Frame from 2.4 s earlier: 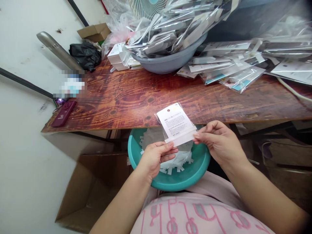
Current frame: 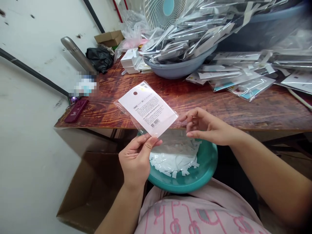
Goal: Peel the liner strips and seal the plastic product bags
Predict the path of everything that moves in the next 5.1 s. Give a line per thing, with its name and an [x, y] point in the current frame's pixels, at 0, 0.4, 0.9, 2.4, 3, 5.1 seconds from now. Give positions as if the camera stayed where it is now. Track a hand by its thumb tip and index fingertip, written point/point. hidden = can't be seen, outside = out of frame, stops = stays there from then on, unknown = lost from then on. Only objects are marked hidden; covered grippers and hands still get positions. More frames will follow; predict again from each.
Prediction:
clear product bag with white card: [148, 110] [152, 109] [155, 110] [161, 107] [175, 100] hidden
clear product bag with white card: [252, 87] [252, 87] [252, 87] [252, 87] [252, 87] [257, 80]
left hand: [155, 137]/[151, 135] [157, 141]/[154, 138] [162, 141]/[157, 138] [160, 129]/[158, 121] [154, 120]/[155, 120] [141, 155]/[142, 139]
right hand: [189, 136]/[187, 128] [190, 134]/[189, 112] [184, 128]/[188, 121] [175, 122]/[179, 120] [188, 119]/[193, 120] [261, 68]/[264, 70]

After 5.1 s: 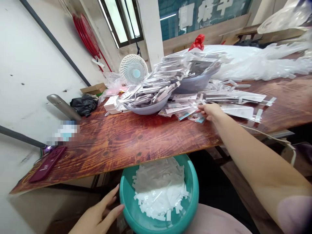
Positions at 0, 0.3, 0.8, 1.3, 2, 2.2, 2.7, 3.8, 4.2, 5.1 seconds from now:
clear product bag with white card: [197, 115] [205, 101] [178, 152] [159, 143] [161, 155] [162, 154] [159, 153] [151, 152] [145, 152] [133, 156]
white liner strip: hidden [201, 83] [156, 123] [155, 120] [169, 171] [168, 166] [166, 164] [157, 171] [160, 167] hidden
left hand: [125, 201]/[126, 180] [156, 160]/[157, 150] [155, 130]/[156, 128] [147, 124]/[147, 125] [161, 176]/[159, 176] [159, 172]/[159, 174] [158, 171]/[153, 179] [158, 173]/[158, 172] [151, 178]/[155, 170] [144, 171]/[144, 167]
right hand: [199, 106]/[200, 107] [209, 88]/[211, 94] [173, 123]/[173, 124] [165, 120]/[169, 123] [179, 169]/[182, 168] [179, 167]/[183, 168] [173, 162]/[179, 164] [159, 171]/[157, 170] [154, 176]/[155, 176] unknown

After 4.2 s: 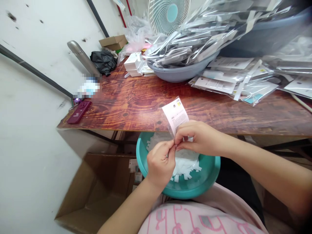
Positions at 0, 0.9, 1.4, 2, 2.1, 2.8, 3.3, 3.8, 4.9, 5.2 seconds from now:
clear product bag with white card: [176, 118] [160, 120] [168, 113] [170, 111] [170, 111] [169, 108] [176, 99] [183, 101] [185, 100] [192, 92]
left hand: [173, 146]/[179, 140] [166, 138]/[166, 134] [171, 143]/[168, 138] [174, 143]/[170, 138] [172, 140]/[168, 136] [168, 131]/[165, 130] [186, 125]/[175, 115] [174, 115]/[175, 114] [168, 115]/[168, 114] [168, 119]/[173, 113]

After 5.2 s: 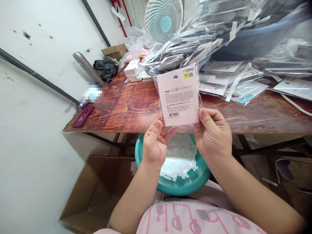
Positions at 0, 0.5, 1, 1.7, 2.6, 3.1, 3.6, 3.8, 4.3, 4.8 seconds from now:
clear product bag with white card: [216, 79] [216, 79] [226, 73] [184, 115] [177, 103] [186, 124] [188, 132] [188, 134] [189, 134] [192, 134]
right hand: [201, 110]/[203, 114] [266, 95]/[249, 99] [229, 74]/[239, 76] [196, 82]/[199, 86] [187, 80]/[193, 84] [203, 131]/[204, 131] [204, 146]/[206, 147] [206, 148]/[206, 149] [205, 151]/[202, 152] [206, 153]/[203, 155]

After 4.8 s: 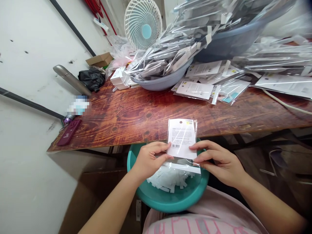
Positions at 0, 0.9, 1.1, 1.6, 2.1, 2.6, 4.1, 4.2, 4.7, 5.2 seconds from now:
clear product bag with white card: [182, 142] [183, 135] [184, 134] [184, 134] [188, 135] [194, 135] [186, 139] stops
left hand: [173, 156]/[174, 144] [162, 148]/[163, 136] [164, 153]/[167, 145] [166, 149]/[174, 149] [167, 151]/[175, 148] [173, 149]/[179, 149] [170, 155]/[176, 154] [171, 156]/[176, 155] [169, 158]/[173, 154] [170, 155]/[176, 148]
right hand: [199, 161]/[196, 164] [203, 153]/[201, 153] [202, 151]/[202, 152] [203, 152]/[203, 148] [207, 153]/[206, 152] [213, 153]/[215, 152] [206, 160]/[203, 157] stops

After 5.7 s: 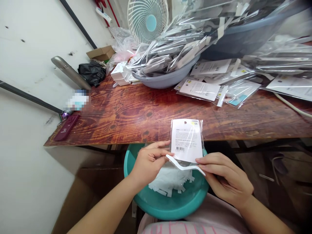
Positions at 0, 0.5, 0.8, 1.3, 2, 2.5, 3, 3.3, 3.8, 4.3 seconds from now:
clear product bag with white card: [187, 142] [184, 141] [184, 142] [180, 141] [179, 140] [176, 138] [171, 139] [170, 137] [170, 136] [165, 136]
left hand: [170, 156]/[176, 153] [186, 161]/[173, 152] [191, 161]/[190, 154] [189, 160]/[191, 154] [184, 158]/[188, 157] [177, 159]/[180, 156] [171, 161]/[176, 157] [153, 157]/[156, 151] [160, 156]/[165, 157] [156, 159]/[163, 157]
right hand: [204, 169]/[202, 169] [215, 162]/[207, 162] [202, 161]/[200, 161] [200, 173]/[187, 168] [186, 162]/[180, 162] [182, 157]/[173, 157] [177, 159]/[170, 160] [176, 155]/[170, 159] [174, 152]/[169, 157] [170, 153]/[166, 159]

